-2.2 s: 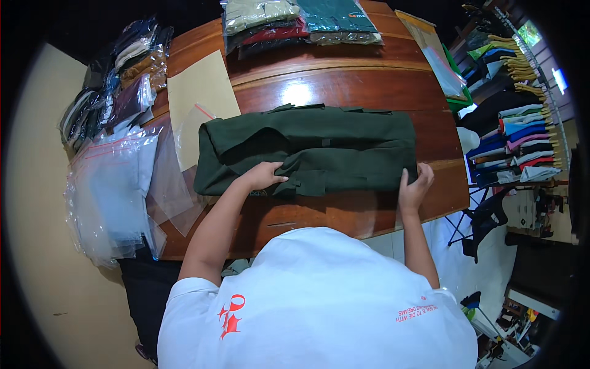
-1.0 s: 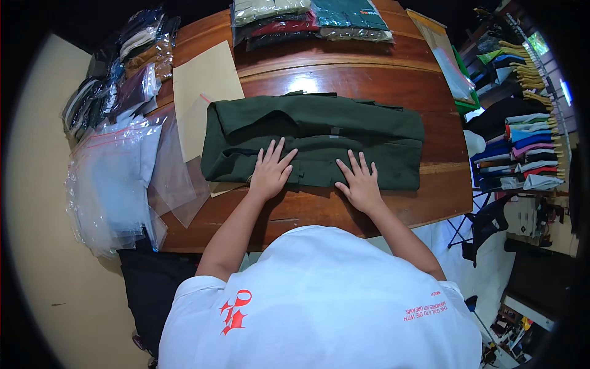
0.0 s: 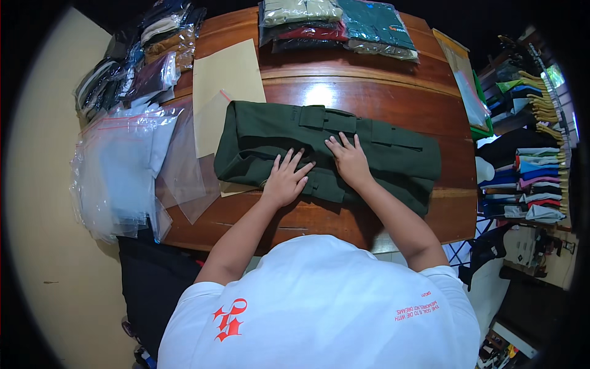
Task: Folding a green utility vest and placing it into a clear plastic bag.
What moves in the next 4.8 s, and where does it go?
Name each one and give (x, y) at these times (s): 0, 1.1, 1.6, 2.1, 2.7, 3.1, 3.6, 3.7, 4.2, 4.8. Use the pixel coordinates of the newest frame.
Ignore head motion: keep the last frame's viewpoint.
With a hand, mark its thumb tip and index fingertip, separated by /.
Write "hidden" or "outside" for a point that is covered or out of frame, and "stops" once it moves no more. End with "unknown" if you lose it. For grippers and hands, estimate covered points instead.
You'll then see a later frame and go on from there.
green utility vest: (324, 155) (324, 154) (323, 154) (327, 157) (338, 155) (344, 158) (341, 158) (339, 158) (352, 162) (350, 160)
left hand: (306, 178)/(313, 162) (263, 132)/(262, 115) (240, 155)/(235, 152) (310, 159)/(313, 137) (311, 161)/(315, 139) (305, 161)/(309, 140) (302, 163)/(307, 142) (304, 164)/(309, 143) (366, 184)/(375, 165) (392, 170)/(394, 149)
right hand: (335, 155)/(327, 141) (329, 163)/(327, 145) (332, 163)/(329, 145) (332, 163)/(329, 144) (421, 177)/(423, 162) (418, 183)/(419, 173) (391, 147)/(405, 132) (396, 147)/(410, 134) (422, 157)/(439, 148) (431, 209)/(425, 195)

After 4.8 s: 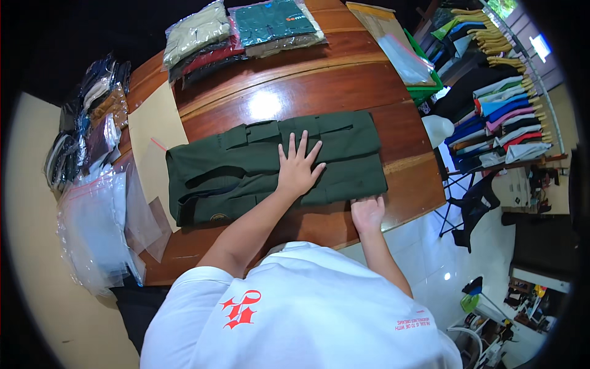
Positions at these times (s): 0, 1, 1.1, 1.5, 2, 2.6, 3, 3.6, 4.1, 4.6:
green utility vest: (277, 167) (284, 175) (286, 176) (281, 170) (270, 177) (275, 180) (282, 181) (301, 174) (305, 176) (290, 177)
left hand: (322, 163)/(318, 141) (308, 162)/(296, 134) (307, 165)/(287, 136) (274, 157)/(275, 141) (284, 171)/(289, 154) (294, 180)/(298, 163) (324, 141)/(320, 125) (349, 134)/(357, 121) (354, 133)/(365, 118) (306, 176)/(299, 151)
right hand: (383, 190)/(371, 177) (360, 158)/(341, 149) (363, 160)/(343, 152) (353, 148)/(331, 141) (330, 160)/(309, 155) (362, 159)/(339, 152) (401, 196)/(379, 181) (354, 193)/(362, 185) (363, 197)/(369, 186) (391, 180)/(360, 164)

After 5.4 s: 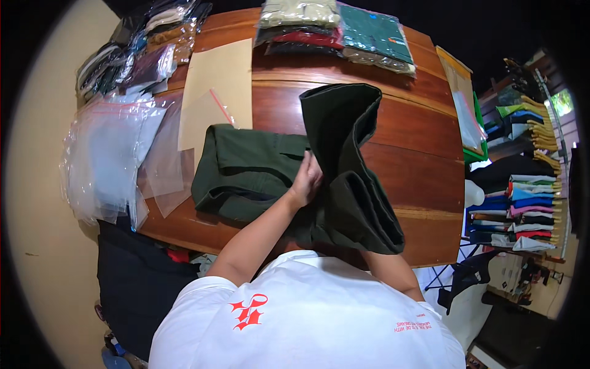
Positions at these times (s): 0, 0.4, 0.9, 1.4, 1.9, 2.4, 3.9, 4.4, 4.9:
green utility vest: (313, 175) (259, 169) (291, 188) (315, 216) (316, 200) (315, 181) (324, 173) (347, 186) (322, 196)
left hand: (313, 155)/(327, 149) (274, 163)/(294, 155) (313, 190)/(338, 198) (271, 253)/(284, 237) (278, 257)/(278, 235) (279, 205)/(280, 204) (292, 171)/(291, 170) (277, 221)/(284, 212) (279, 241)/(289, 231)
right hand: (353, 173)/(360, 152) (282, 169)/(300, 142) (363, 249)/(372, 210) (359, 271)/(352, 259) (356, 240)/(353, 233) (354, 202)/(352, 196) (357, 189)/(364, 187) (368, 168)/(365, 157) (384, 213)/(367, 204)

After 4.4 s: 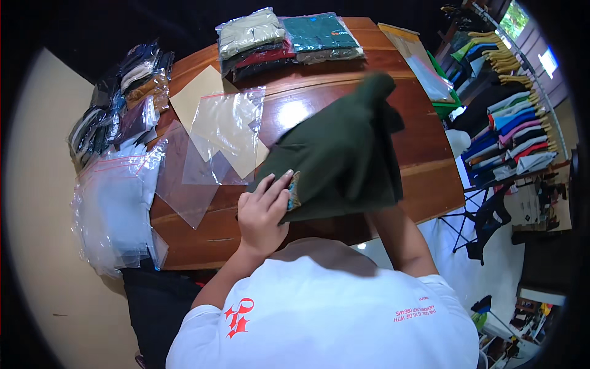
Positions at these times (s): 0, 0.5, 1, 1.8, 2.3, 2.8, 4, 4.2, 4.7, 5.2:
green utility vest: (334, 161) (318, 183) (319, 183) (321, 182) (325, 181) (321, 182) (325, 187) (323, 189) (318, 192) (326, 188)
left hand: (283, 206)/(285, 194) (294, 235)/(299, 222) (274, 230)/(274, 205) (272, 224)/(268, 202) (309, 206)/(313, 185) (307, 208)/(312, 188) (300, 186)/(299, 163) (298, 167)/(296, 145) (290, 163)/(278, 144) (290, 149)/(285, 140)
right hand: (348, 144)/(343, 137) (378, 179)/(361, 178) (362, 214)/(361, 214) (366, 211)/(370, 209) (367, 213)/(377, 212) (375, 167)/(381, 148) (309, 157)/(315, 138) (315, 156)/(323, 138) (346, 146)/(354, 136) (362, 164)/(368, 160)

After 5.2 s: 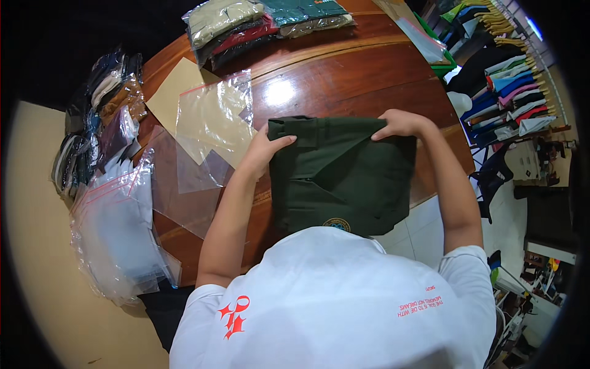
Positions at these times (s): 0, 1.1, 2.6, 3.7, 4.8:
green utility vest: (339, 173) (332, 186) (333, 168) (323, 159) (324, 157)
left hand: (295, 137)/(286, 126) (282, 227)/(300, 218) (247, 163)/(259, 157) (284, 218)/(275, 188) (260, 194)/(277, 177)
right hand: (375, 142)/(378, 136) (378, 229)/(377, 227) (388, 177)/(388, 153) (381, 182)/(386, 183) (400, 165)/(380, 151)

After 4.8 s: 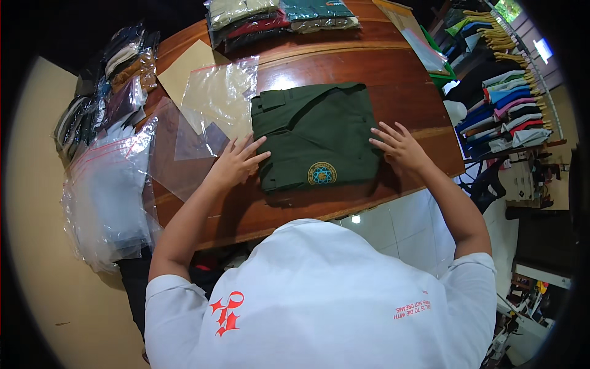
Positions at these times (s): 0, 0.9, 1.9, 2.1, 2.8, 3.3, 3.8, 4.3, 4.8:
green utility vest: (316, 138) (313, 129) (307, 123) (310, 128) (316, 146) (339, 166) (350, 145) (347, 142) (327, 138)
clear plastic bag with red zip: (217, 111) (217, 111) (217, 111) (217, 111) (217, 111) (230, 140) (213, 160) (211, 162) (234, 166)
left hand: (251, 168)/(269, 152) (266, 151)/(267, 141) (274, 145)/(260, 126) (287, 145)/(261, 121) (269, 120)/(260, 120) (220, 187)/(221, 175) (267, 153)/(256, 149) (256, 142)/(254, 141) (272, 152)/(271, 156)
right hand: (389, 156)/(370, 139) (358, 111)/(349, 111) (321, 124)/(324, 113) (321, 129)/(322, 123) (325, 147)/(311, 128) (357, 169)/(348, 154) (378, 155)/(370, 133) (375, 148)/(368, 127) (368, 139)/(352, 115)

